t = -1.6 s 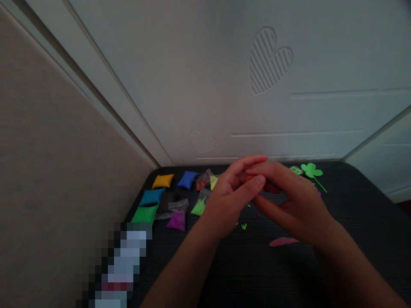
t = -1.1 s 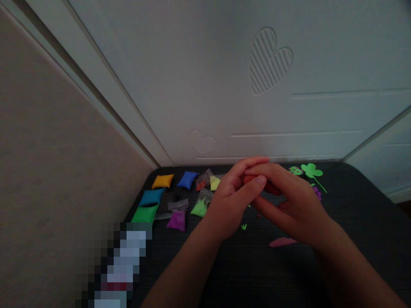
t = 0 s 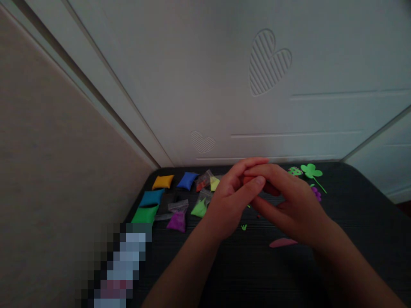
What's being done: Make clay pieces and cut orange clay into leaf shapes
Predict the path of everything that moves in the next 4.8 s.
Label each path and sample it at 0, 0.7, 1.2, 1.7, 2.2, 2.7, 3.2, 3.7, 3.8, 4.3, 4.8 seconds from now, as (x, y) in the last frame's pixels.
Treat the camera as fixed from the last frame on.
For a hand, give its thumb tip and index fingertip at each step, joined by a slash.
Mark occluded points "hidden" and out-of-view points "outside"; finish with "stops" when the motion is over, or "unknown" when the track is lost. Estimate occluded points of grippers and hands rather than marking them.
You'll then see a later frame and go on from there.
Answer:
orange clay ball: (248, 180) (248, 180) (248, 179) (248, 181) (258, 179) (266, 186) (265, 182) (264, 181) stops
left hand: (264, 180)/(268, 161) (263, 179)/(267, 161) (263, 178)/(268, 161) (266, 180)/(270, 161) (264, 183)/(263, 157) (257, 185)/(260, 153) (260, 184)/(256, 149) (261, 185)/(255, 151) stops
right hand: (252, 197)/(244, 184) (251, 197)/(244, 184) (251, 195)/(243, 181) (251, 195)/(243, 182) (257, 192)/(249, 174) (261, 200)/(255, 174) (264, 191)/(257, 173) stops

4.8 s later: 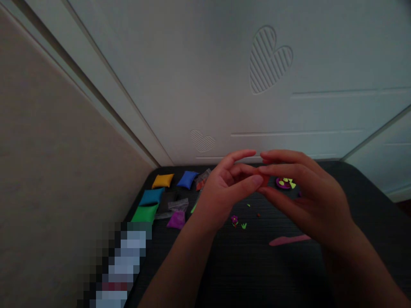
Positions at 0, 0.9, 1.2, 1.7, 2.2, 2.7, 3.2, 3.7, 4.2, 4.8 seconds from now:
left hand: (262, 180)/(257, 152) (261, 179)/(256, 153) (258, 176)/(256, 152) (257, 174)/(255, 151) (256, 170)/(255, 152) (265, 180)/(258, 154) (266, 181)/(258, 154) (265, 180)/(257, 155) (261, 175)/(255, 154) (257, 173)/(255, 155)
right hand: (265, 188)/(259, 172) (265, 185)/(258, 167) (265, 185)/(260, 166) (263, 185)/(261, 165) (264, 184)/(261, 167) (263, 183)/(254, 167) (263, 182)/(253, 166) (262, 184)/(254, 164) (263, 183)/(258, 162) (265, 184)/(260, 161)

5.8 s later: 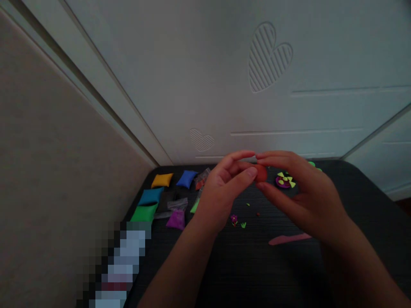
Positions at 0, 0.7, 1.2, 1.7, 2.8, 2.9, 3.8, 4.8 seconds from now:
orange clay ball: (260, 174) (252, 175) (248, 175) (256, 173) (249, 165) (252, 168) (229, 186) (242, 221)
left hand: (256, 170)/(257, 154) (260, 172)/(260, 156) (263, 177)/(258, 156) (259, 175)/(250, 149) (246, 165)/(245, 151) (248, 168)/(248, 153) (195, 153)/(229, 141) (131, 149)/(166, 136)
right hand: (260, 186)/(257, 166) (255, 188)/(249, 170) (255, 188)/(246, 171) (257, 184)/(252, 165) (259, 179)/(258, 148) (261, 177)/(256, 154) (237, 196)/(230, 185) (246, 220)/(244, 219)

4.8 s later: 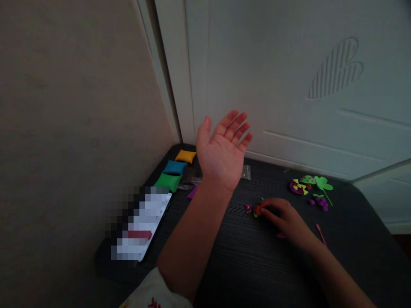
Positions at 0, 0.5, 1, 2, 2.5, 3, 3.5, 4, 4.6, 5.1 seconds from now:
orange clay ball: (258, 210) (258, 209) (278, 198) stops
clear zip bag for orange clay: (226, 164) (226, 164) (226, 164) (286, 193) (275, 201) (272, 207) (271, 208) (281, 208) (277, 214) (289, 211)
orange clay lump: (222, 168) (222, 168) (222, 168) (274, 191) (261, 203) (259, 208) (260, 206) (268, 208) (270, 217) (282, 218)
left hand: (207, 116)/(238, 114) (220, 119)/(246, 115) (220, 116)/(232, 117) (286, 198)/(292, 192) (271, 205)/(264, 182) (265, 202)/(262, 199) (267, 205)/(259, 199) (269, 208)/(266, 204) (271, 215)/(272, 214) (267, 201)/(265, 207)
right hand: (263, 210)/(259, 209) (264, 209)/(260, 208) (283, 200)/(279, 195) (304, 204)/(294, 197) (288, 206)/(276, 198) (279, 212)/(269, 208) (271, 215)/(266, 208) (278, 216)/(275, 207) (273, 221)/(271, 219) (283, 217)/(280, 217)

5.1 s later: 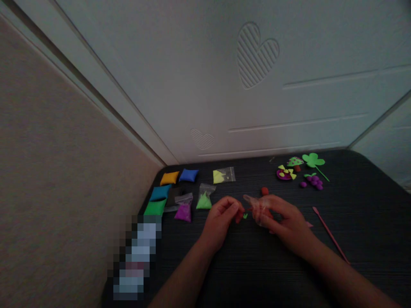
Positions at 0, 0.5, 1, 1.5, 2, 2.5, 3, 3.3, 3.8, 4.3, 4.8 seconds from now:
orange clay ball: (264, 191) (264, 191) (264, 191) (264, 191) (264, 191) (263, 193) (270, 188) (259, 207) (251, 211) (254, 206) (261, 201)
clear zip bag for orange clay: (258, 209) (254, 214) (253, 212) (249, 199) (207, 176) (197, 174) (204, 178) stops
orange clay lump: (264, 215) (261, 218) (264, 219) (269, 204) (277, 181) (261, 192) hidden hidden hidden hidden hidden
left hand: (240, 203)/(241, 209) (251, 214)/(248, 216) (248, 212)/(251, 218) (235, 199)/(234, 200) (202, 184)/(199, 185) (190, 178)/(184, 174) (208, 177)/(201, 170) (265, 207)/(265, 197) (253, 205)/(255, 212) (258, 209)/(261, 208) (257, 208)/(259, 202)
right hand: (258, 216)/(256, 216) (253, 221)/(252, 221) (253, 221)/(249, 217) (260, 210)/(254, 204) (278, 185)/(274, 176) (264, 195)/(260, 188) (267, 192)/(265, 183) (261, 210)/(252, 199) (253, 220)/(248, 204) (260, 209)/(252, 204) (273, 191)/(271, 189)

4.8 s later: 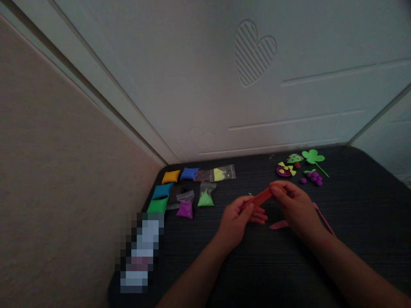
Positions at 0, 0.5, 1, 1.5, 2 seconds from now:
orange clay ball: (261, 198) (257, 205) (256, 208) (246, 203) hidden
left hand: (256, 204)/(258, 199) (252, 205)/(257, 194) (253, 201)/(259, 207) (242, 196)/(246, 194) (227, 190)/(230, 215)
right hand: (272, 187)/(270, 185) (259, 203)/(257, 199) (269, 192)/(263, 193) (254, 222)/(247, 217) (262, 214)/(255, 208)

